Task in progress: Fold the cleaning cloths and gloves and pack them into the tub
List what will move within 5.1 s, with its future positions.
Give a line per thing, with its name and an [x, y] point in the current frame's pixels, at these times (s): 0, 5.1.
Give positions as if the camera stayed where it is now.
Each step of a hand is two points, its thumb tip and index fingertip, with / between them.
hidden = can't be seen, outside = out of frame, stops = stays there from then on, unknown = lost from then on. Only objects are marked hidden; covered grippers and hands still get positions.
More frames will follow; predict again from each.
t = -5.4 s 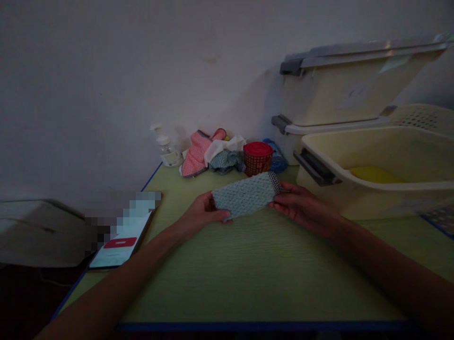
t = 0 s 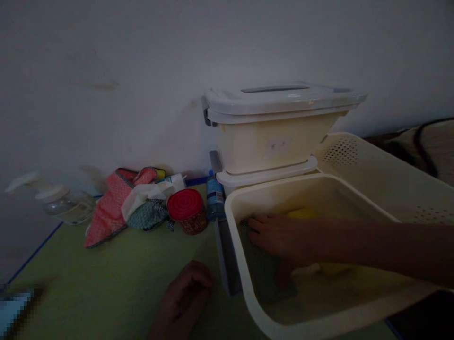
folded teal patterned cloth: [264, 268] [268, 250]
left hand: [206, 285]/[208, 293] [191, 261]/[193, 262]
right hand: [277, 276]/[251, 236] [163, 278]/[165, 291]

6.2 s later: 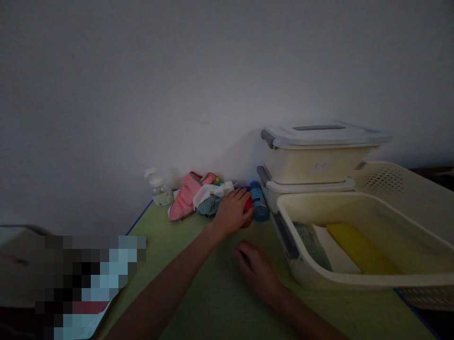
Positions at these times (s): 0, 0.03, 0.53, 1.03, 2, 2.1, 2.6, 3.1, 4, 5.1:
red-lidded round jar: [245, 209] [245, 209] [231, 203] stops
pink cloth: [185, 197] [185, 197] [185, 197] [185, 197] [186, 204] [186, 206] [178, 211] [180, 213] [181, 213] [176, 219]
crumpled teal patterned cloth: [209, 207] [209, 207] [209, 207] [209, 207] [210, 211] [210, 212] [213, 214] [214, 215] [217, 219] [202, 229]
white glove: [209, 192] [209, 192] [209, 192] [209, 192] [207, 199] [207, 199] [210, 201] [210, 203] [211, 205] [199, 213]
left hand: [253, 208]/[252, 195] [252, 208]/[251, 194] [230, 205]/[245, 196] [217, 197]/[213, 180] [212, 216]/[203, 193] [212, 215]/[205, 196] [213, 216]/[211, 202] [214, 218]/[213, 200] [214, 221]/[211, 217] [195, 182]/[200, 181]

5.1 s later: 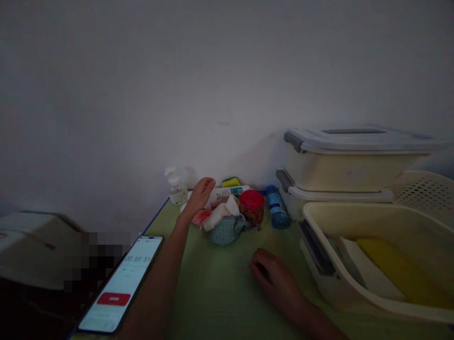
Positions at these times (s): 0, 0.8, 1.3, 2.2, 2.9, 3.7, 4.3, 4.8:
white glove: [184, 208] [184, 208] [184, 208] [185, 204] [186, 205] [188, 205] [207, 189] [185, 206]
left hand: [213, 184]/[217, 183] [214, 201]/[214, 188] [214, 199]/[214, 192] [216, 199]/[214, 189] [220, 211]/[217, 195] [221, 199]/[219, 187] [215, 190]/[206, 175] [180, 186]/[173, 184]

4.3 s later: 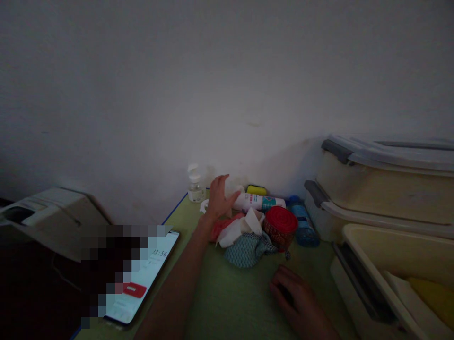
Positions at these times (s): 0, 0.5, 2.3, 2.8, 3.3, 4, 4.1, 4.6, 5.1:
white glove: [228, 191] [205, 206] stops
clear pump bottle: [196, 189] [197, 187] [224, 204] [226, 205] [223, 209] [225, 208] [221, 199] [189, 189] [196, 188]
left hand: [235, 192]/[227, 176] [198, 183]/[192, 181] unknown
right hand: [271, 280]/[275, 296] [271, 281]/[275, 298] [238, 210]/[221, 212] [220, 222]/[226, 214] [214, 227]/[229, 213] [220, 225]/[239, 211] [222, 225]/[238, 213] [223, 228]/[229, 223] [221, 234]/[221, 232]

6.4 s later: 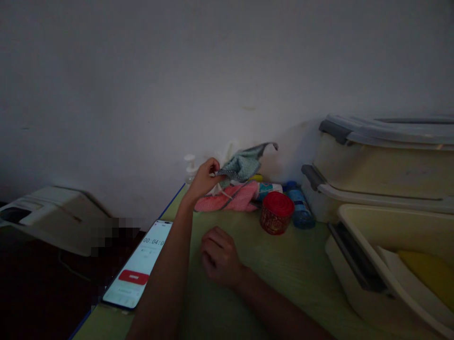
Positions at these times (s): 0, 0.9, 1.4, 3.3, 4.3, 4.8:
crumpled teal patterned cloth: [244, 164] [247, 174] [253, 176] [244, 176] stops
white glove: [228, 162] [237, 172] [241, 174] [225, 184] stops
blue bottle: [299, 207] [299, 207] [299, 207] hidden [276, 265] [272, 260]
left hand: [223, 177]/[218, 173] [236, 182]/[240, 170] [243, 181]/[245, 172] unknown
right hand: [206, 250]/[201, 259] [222, 281]/[229, 292] [282, 293]/[279, 303] [287, 295]/[284, 305] [292, 273]/[285, 253] [287, 271]/[280, 243]

